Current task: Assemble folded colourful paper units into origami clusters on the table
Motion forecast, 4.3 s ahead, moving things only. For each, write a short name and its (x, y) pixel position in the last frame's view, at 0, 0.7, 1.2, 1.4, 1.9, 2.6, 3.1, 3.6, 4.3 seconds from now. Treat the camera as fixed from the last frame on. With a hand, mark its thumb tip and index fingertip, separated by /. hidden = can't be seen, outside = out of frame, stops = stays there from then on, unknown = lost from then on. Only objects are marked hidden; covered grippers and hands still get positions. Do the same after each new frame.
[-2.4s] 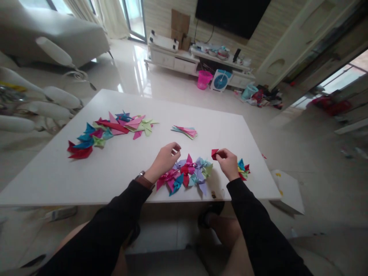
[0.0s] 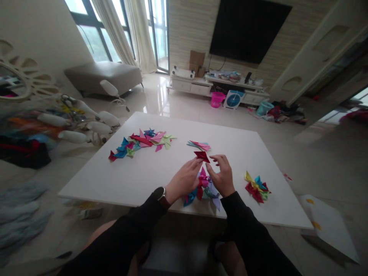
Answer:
red folded paper unit: (202, 156) (210, 162) (204, 162) (201, 162) (200, 164) (201, 166) (197, 166) stops
left hand: (197, 178)/(205, 162) (202, 184)/(212, 175) (202, 166)/(200, 162) (204, 169)/(200, 162) (201, 167)/(198, 162) (203, 179)/(203, 160) (204, 172)/(200, 158) (202, 169)/(198, 160) (202, 169)/(197, 161)
right hand: (209, 163)/(209, 158) (213, 165)/(211, 165) (205, 164)/(206, 165) (202, 165)/(203, 166) (200, 167)/(202, 170) stops

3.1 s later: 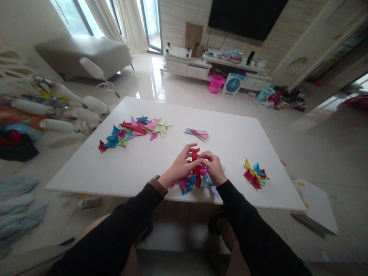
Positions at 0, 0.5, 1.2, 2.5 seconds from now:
red folded paper unit: (195, 154) (196, 153) (197, 153) (242, 168)
left hand: (202, 161)/(198, 146) (201, 158)/(196, 148) (200, 158)/(195, 149) (195, 154)/(192, 149)
right hand: (198, 158)/(197, 159) (199, 157)/(199, 158) (198, 157)/(199, 158) (244, 170)/(244, 170)

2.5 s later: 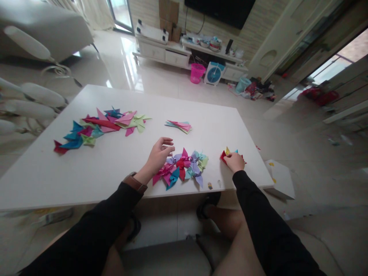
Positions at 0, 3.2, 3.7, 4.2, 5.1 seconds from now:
light green folded paper unit: (89, 141) (89, 141) (86, 143) (96, 144) (190, 160)
left hand: (175, 147)/(172, 142) (124, 172)/(122, 165) (108, 156)/(102, 146) (118, 155)/(111, 146) (178, 176)/(188, 169)

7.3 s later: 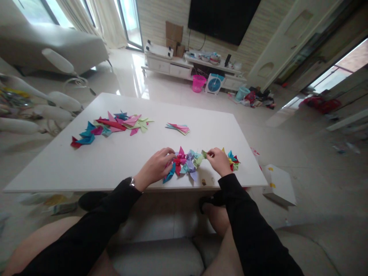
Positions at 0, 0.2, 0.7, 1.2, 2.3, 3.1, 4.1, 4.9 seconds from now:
light green folded paper unit: (205, 154) (226, 151) (228, 153) (229, 155) hidden hidden hidden hidden
blue folded paper unit: (86, 134) (86, 134) (86, 134) (86, 134) (78, 136) (114, 151) (180, 142) (174, 144)
left hand: (172, 162)/(177, 160) (172, 160)/(177, 157) (155, 151)/(161, 149) (147, 151)/(150, 154) (123, 134)/(123, 149) (124, 136)/(122, 149) (177, 144)/(179, 146) (177, 150)/(174, 143)
right hand: (207, 155)/(207, 157) (226, 151)/(226, 153) (228, 152)/(230, 152) (231, 150)/(232, 151) (86, 150)/(83, 145) (118, 155)/(120, 160) (181, 143)/(187, 143) (174, 147)/(180, 147)

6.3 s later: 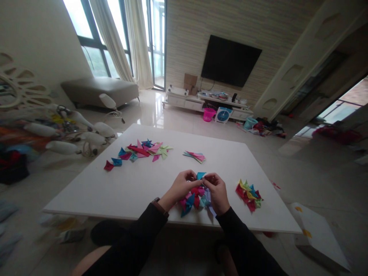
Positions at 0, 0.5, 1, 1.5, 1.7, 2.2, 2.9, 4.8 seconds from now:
blue folded paper unit: (201, 176) (201, 177) (196, 172) (197, 174) (197, 174) (200, 176) (258, 190) (252, 194)
left hand: (205, 182)/(196, 182) (205, 182)/(196, 181) (201, 180)/(193, 179) (200, 180)/(193, 179) (201, 180)/(193, 179) (198, 179)/(194, 177) (188, 178)/(185, 175) (150, 155)/(154, 169)
right hand: (202, 179)/(206, 179) (201, 179)/(205, 178) (203, 176)/(200, 179) (200, 181)/(198, 180) (199, 180)/(198, 181) (202, 180)/(201, 183) (260, 195)/(259, 196) unknown

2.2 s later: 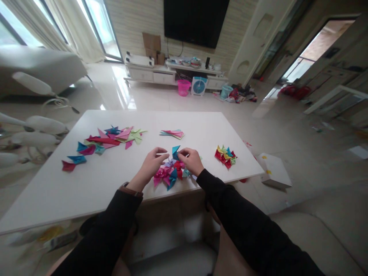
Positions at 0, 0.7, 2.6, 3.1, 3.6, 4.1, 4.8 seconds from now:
blue folded paper unit: (175, 152) (232, 151) (227, 156) stops
blue folded paper unit: (78, 159) (78, 159) hidden (162, 149) (169, 148) (174, 152) (172, 151)
left hand: (170, 155)/(167, 153) (159, 156)/(157, 154) (101, 141)/(112, 156) (147, 153)/(148, 150) (170, 148)/(171, 142) (174, 152)/(174, 147) (173, 153)/(172, 150)
right hand: (177, 155)/(177, 157) (233, 154)/(232, 156) unknown

